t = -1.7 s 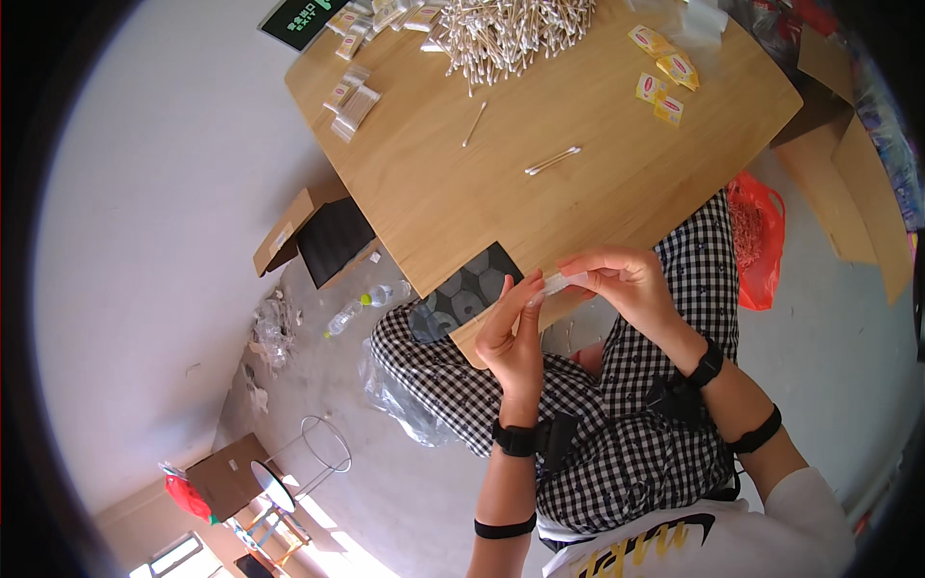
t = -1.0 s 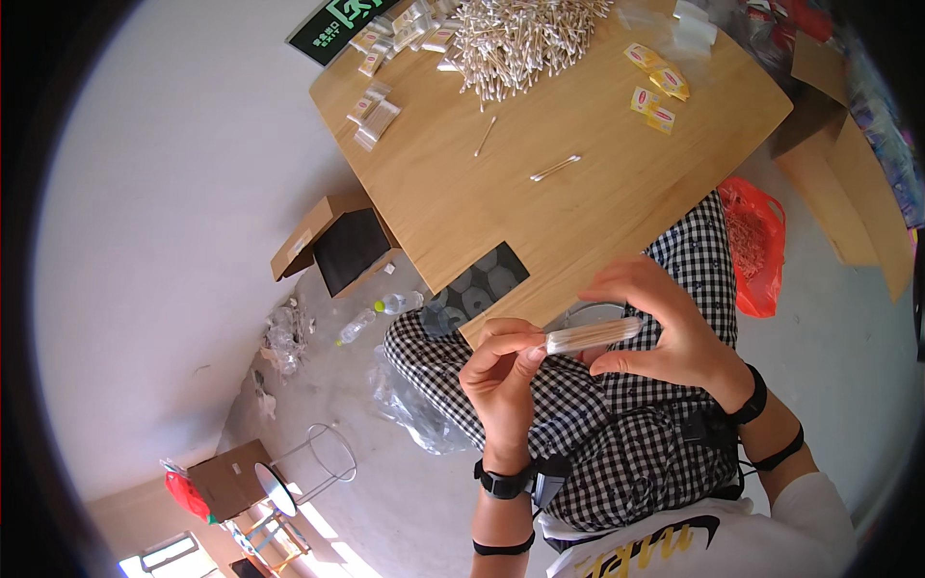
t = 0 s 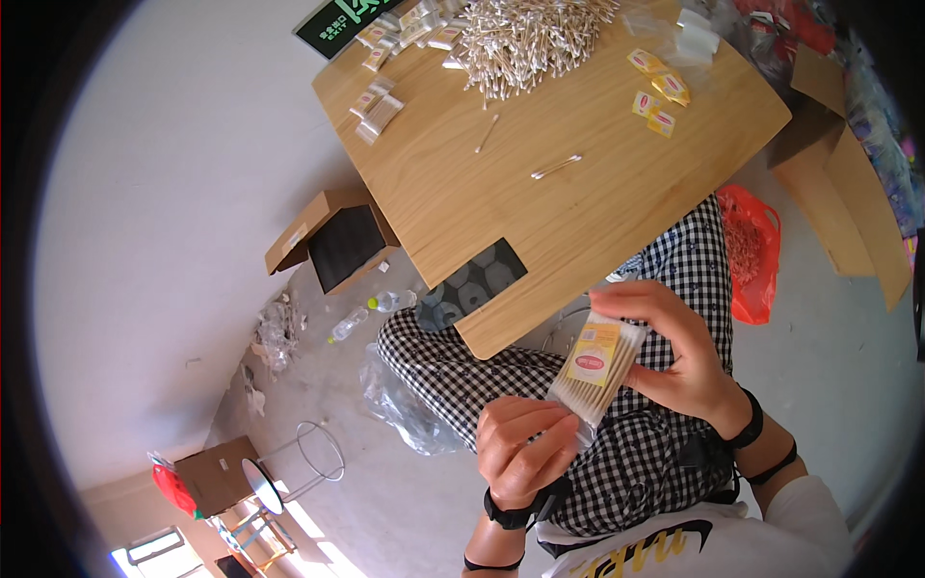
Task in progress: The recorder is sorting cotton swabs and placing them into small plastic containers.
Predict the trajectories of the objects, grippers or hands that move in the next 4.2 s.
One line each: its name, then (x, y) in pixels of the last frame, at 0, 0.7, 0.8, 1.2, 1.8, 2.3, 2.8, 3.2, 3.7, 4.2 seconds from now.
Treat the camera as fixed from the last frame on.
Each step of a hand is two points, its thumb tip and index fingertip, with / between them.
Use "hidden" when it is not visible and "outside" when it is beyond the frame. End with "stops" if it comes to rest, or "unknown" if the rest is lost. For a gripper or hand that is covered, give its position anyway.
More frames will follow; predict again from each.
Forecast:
filled cotton swab packet with yellow label: (596, 364) (565, 358) (576, 362) (614, 379) (639, 419) (642, 419) (654, 411) (664, 417) (645, 421) (652, 418)
left hand: (579, 419)/(570, 419) (606, 396)/(582, 387) (576, 391)/(526, 374) (603, 401)/(565, 361) (615, 437)/(590, 426) (620, 446)/(595, 430) (634, 436)/(615, 404) (636, 431)/(617, 405) (626, 436)/(614, 417) (629, 433)/(617, 412)
right hand: (607, 366)/(602, 323) (625, 352)/(611, 347) (633, 350)/(617, 350) (667, 343)/(660, 339) (681, 465)/(692, 415) (692, 435)/(693, 406) (619, 389)/(609, 384) (615, 375)/(610, 393) (621, 363)/(612, 383) (622, 421)/(615, 376)

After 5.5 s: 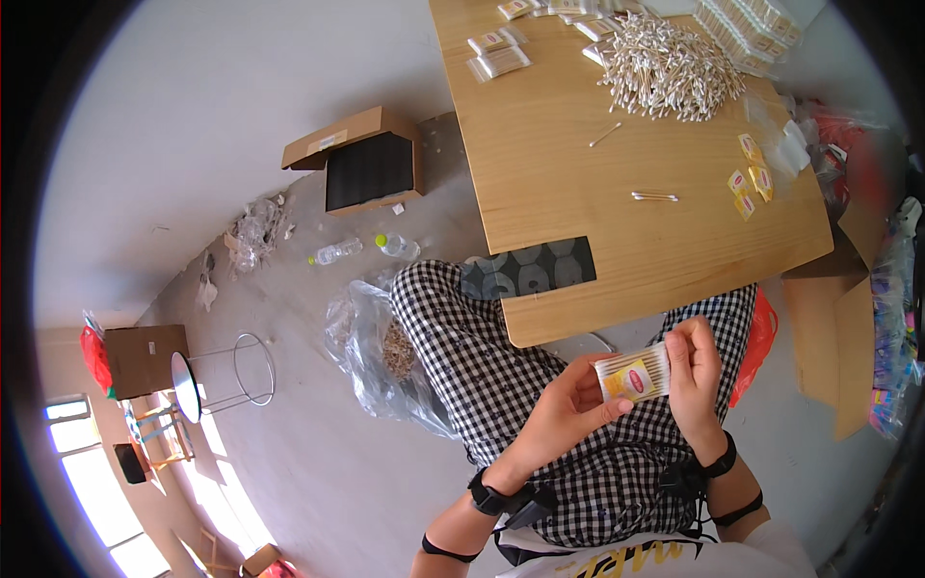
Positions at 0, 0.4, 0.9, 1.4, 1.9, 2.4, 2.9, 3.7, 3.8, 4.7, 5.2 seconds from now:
filled cotton swab packet with yellow label: (634, 376) (550, 168) (524, 91) stops
empty clear plastic bag: hidden hidden hidden hidden hidden (803, 210) (598, 386) (535, 421) (537, 419) (595, 417) (598, 420)
left hand: (623, 398)/(617, 357) (548, 184)/(542, 181) (507, 139)/(475, 119) (571, 358)/(572, 335) (608, 354)/(614, 330) (623, 365)/(623, 341) (558, 362)/(589, 360) (572, 414)/(568, 420) (572, 417)/(568, 422) (608, 420)/(594, 366) (586, 439)/(590, 402)
right hand: (673, 331)/(669, 343) (669, 297)/(676, 276) (721, 291)/(727, 279) (716, 224)/(724, 206) (772, 208)/(781, 190) (783, 247)/(783, 235) (631, 381)/(630, 385) (575, 427)/(574, 409) (578, 426)/(575, 410) (584, 410)/(606, 394) (590, 432)/(582, 420)

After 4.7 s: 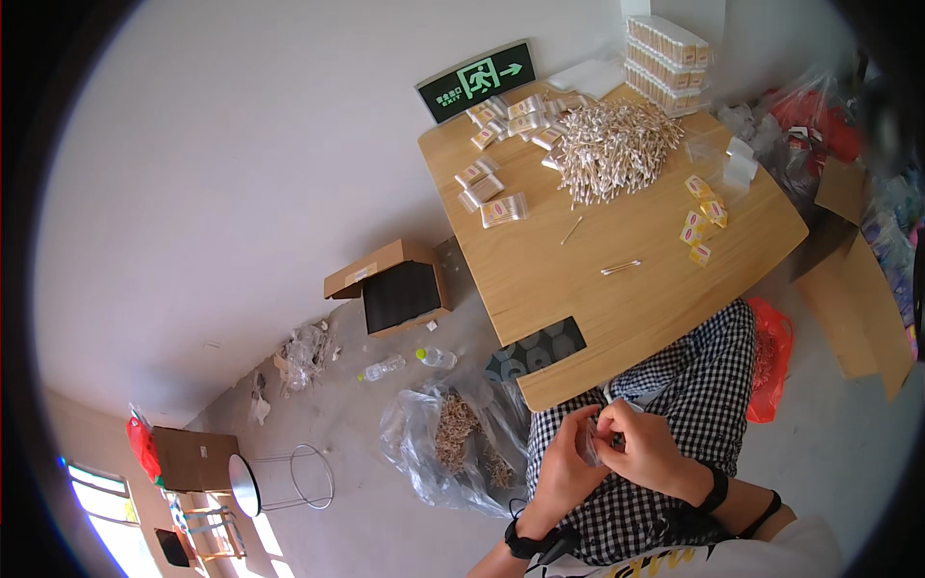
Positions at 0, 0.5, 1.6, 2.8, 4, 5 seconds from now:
empty clear plastic bag: (588, 441) (592, 449) (475, 391) (504, 369) stops
small bunch of cotton swabs: hidden hidden hidden hidden (617, 224) (614, 282)
left hand: (618, 452)/(595, 411) (605, 474)/(603, 443) (475, 405)/(464, 392) (514, 393)/(502, 343) (582, 324)/(578, 298) (616, 303)/(611, 267)
right hand: (593, 447)/(606, 429) (603, 465)/(594, 455) (641, 418)/(633, 398) (661, 354)/(657, 331) (616, 254)/(604, 241) (624, 285)/(613, 266)

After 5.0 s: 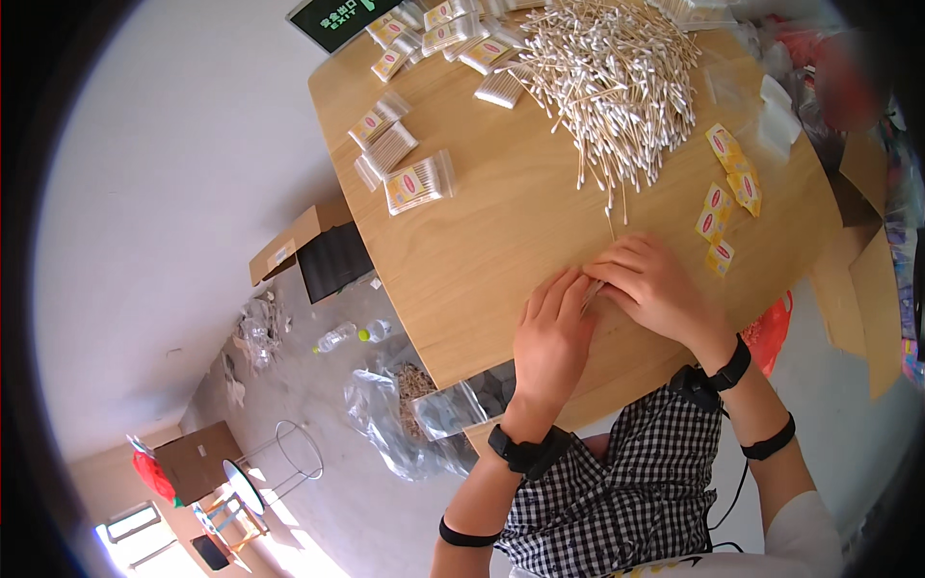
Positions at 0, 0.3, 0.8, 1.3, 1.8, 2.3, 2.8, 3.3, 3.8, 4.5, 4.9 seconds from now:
small bunch of cotton swabs: (593, 292) (588, 297) (590, 308) (581, 297) (575, 318) (575, 325) (578, 326) (581, 327) (582, 325) (566, 323) (565, 324)
left hand: (593, 318)/(589, 273) (564, 318)/(567, 300) (567, 333)/(570, 314) (615, 329)/(556, 274) (622, 351)/(554, 303) (622, 364)/(559, 316) unknown
right hand: (607, 292)/(593, 269) (621, 291)/(612, 281) (613, 270)/(600, 259) (645, 298)/(633, 277) (657, 276)/(660, 272) (576, 290)/(580, 282) (612, 296)/(630, 279) (637, 318)/(640, 312) (600, 295)/(603, 295) (628, 366)/(614, 313) (592, 338)/(573, 307)

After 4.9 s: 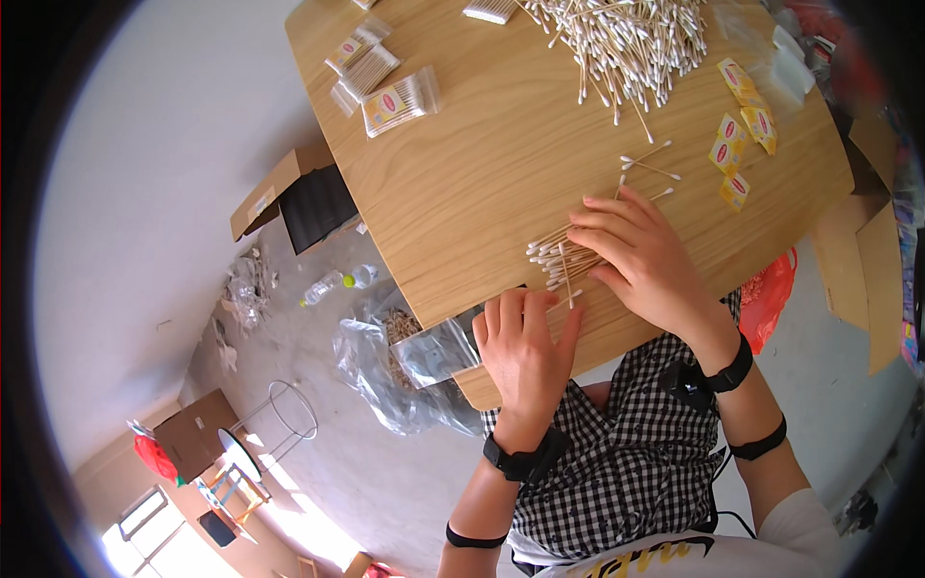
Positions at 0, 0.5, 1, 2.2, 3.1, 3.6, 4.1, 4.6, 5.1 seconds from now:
small bunch of cotton swabs: (567, 253) (579, 230) (576, 253) (576, 266) (579, 267) (581, 254) (575, 243) (575, 255) (575, 255)
left hand: (573, 311)/(551, 302) (554, 335)/(546, 336) (605, 295)/(560, 245) (622, 307)/(551, 245) (626, 321)/(550, 245) (642, 309)/(567, 237) (631, 303)/(540, 220) (570, 311)/(488, 253) (512, 304)/(475, 245)
right hand: (596, 271)/(575, 233) (609, 240)/(601, 226) (649, 253)/(638, 217) (614, 270)/(605, 251) (628, 279)/(632, 273) (666, 272)/(665, 259) (651, 271)/(649, 249) (635, 269)/(644, 226) unknown

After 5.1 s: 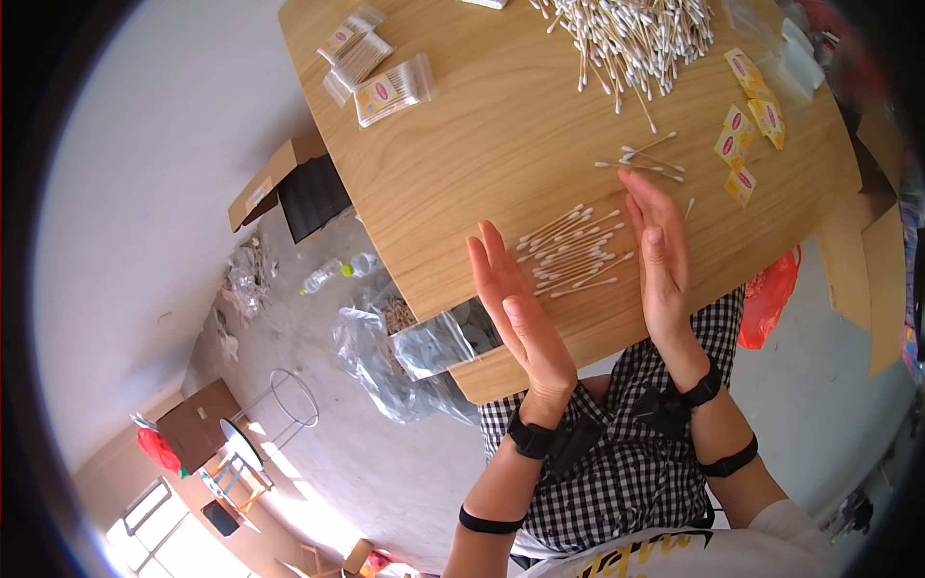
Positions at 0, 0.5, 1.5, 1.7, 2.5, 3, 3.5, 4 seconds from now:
left hand: (505, 300)/(469, 237) (524, 298)/(480, 231) unknown

